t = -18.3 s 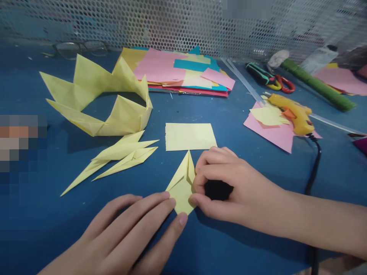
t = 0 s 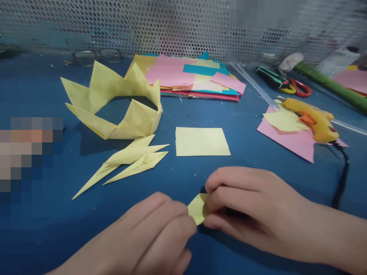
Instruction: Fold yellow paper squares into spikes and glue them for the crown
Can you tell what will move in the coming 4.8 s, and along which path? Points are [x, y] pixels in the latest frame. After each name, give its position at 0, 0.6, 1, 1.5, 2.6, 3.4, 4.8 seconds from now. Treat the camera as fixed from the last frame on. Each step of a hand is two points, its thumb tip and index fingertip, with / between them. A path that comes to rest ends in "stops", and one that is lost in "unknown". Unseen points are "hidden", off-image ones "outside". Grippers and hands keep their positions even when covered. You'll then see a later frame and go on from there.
left hand: [184, 232]/[184, 229] [176, 218]/[176, 220] [176, 219]/[169, 228] [174, 217]/[170, 227] [168, 210]/[196, 192] [164, 211]/[194, 191] [158, 244]/[184, 232]
right hand: [207, 217]/[213, 220] [205, 209]/[213, 220] [200, 209]/[212, 219] [203, 210]/[213, 221] [198, 212]/[210, 225] [208, 208]/[209, 213] [219, 217]/[199, 208]

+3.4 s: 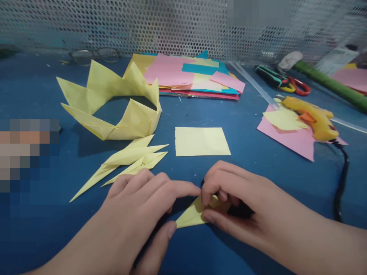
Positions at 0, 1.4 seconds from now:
left hand: [164, 212]/[194, 192] [158, 247]/[185, 233]
right hand: [209, 209]/[210, 214] [220, 217]/[200, 209]

